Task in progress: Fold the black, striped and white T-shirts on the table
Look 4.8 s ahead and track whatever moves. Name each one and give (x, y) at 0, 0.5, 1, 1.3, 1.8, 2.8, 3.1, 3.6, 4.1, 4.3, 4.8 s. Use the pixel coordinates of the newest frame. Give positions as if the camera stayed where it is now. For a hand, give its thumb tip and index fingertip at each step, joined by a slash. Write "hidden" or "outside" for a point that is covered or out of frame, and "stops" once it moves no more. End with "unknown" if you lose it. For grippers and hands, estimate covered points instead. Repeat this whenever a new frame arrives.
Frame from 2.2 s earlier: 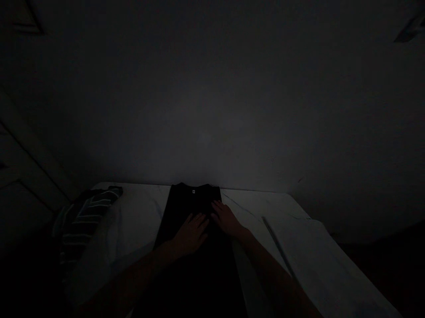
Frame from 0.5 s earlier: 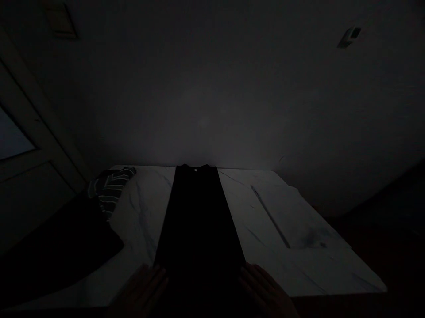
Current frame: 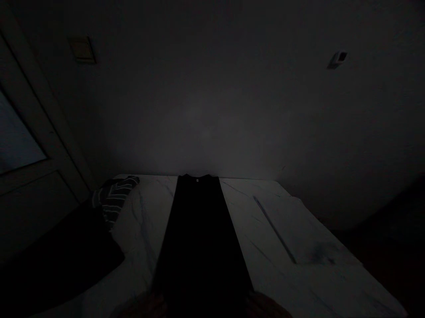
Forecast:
black T-shirt with white neck label: (199, 253) (199, 256) (198, 232) (199, 230) (199, 224) (199, 213) stops

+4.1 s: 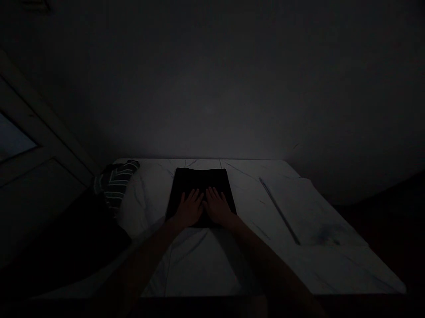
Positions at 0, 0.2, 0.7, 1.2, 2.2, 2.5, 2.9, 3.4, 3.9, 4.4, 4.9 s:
left hand: (199, 204)/(200, 193) (193, 207)/(194, 196) (183, 217)/(183, 204) (188, 218)/(189, 207) (199, 212)/(200, 200) (210, 213)/(210, 199) (209, 211)/(210, 199) (196, 207)/(195, 196) (178, 214)/(178, 202) (191, 211)/(189, 197) (192, 211)/(190, 198)
right hand: (207, 202)/(209, 190) (209, 207)/(212, 195) (214, 216)/(219, 201) (180, 202)/(178, 193) (190, 187)/(190, 177) (209, 182)/(211, 174) (214, 182)/(216, 172) (215, 211)/(217, 197) (221, 210)/(222, 197) (179, 189)/(177, 181) (177, 178)/(177, 170)

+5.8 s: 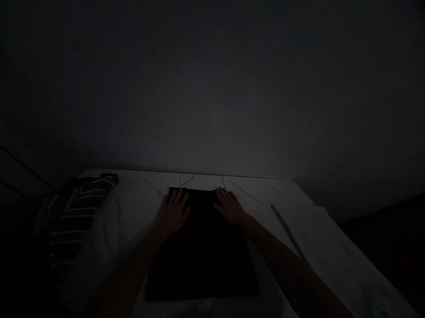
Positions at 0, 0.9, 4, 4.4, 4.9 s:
black T-shirt with white neck label: (201, 238) (201, 238) (321, 248) (341, 257) (335, 257)
left hand: (189, 208)/(187, 194) (190, 228)/(193, 212) unknown
right hand: (214, 205)/(215, 191) (199, 240)/(200, 217) (367, 227)/(349, 211) (365, 241)/(359, 241) (364, 250)/(354, 248)

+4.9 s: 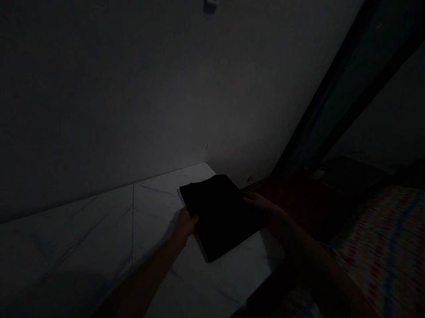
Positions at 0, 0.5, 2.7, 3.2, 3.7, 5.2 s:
left hand: (198, 215)/(192, 205) (183, 191)/(175, 184) outside outside outside outside

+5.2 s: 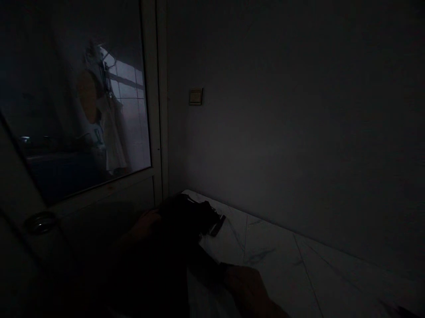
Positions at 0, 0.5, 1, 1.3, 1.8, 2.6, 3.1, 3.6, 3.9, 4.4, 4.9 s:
plain black T-shirt: (163, 265) (224, 276) (300, 290) (275, 276) (280, 270) (289, 297) outside (297, 317) (282, 295) stops

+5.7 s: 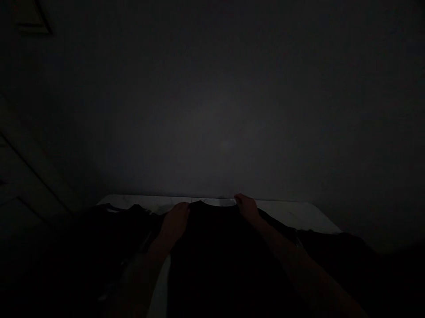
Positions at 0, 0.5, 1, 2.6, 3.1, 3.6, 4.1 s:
left hand: (187, 208)/(190, 204) (207, 211)/(205, 201) (203, 249)/(205, 230) outside (212, 296)/(211, 267) (270, 295)/(261, 264) (226, 237)/(225, 221)
right hand: (236, 198)/(232, 197) (250, 216)/(251, 206) (259, 222)/(257, 208) unknown

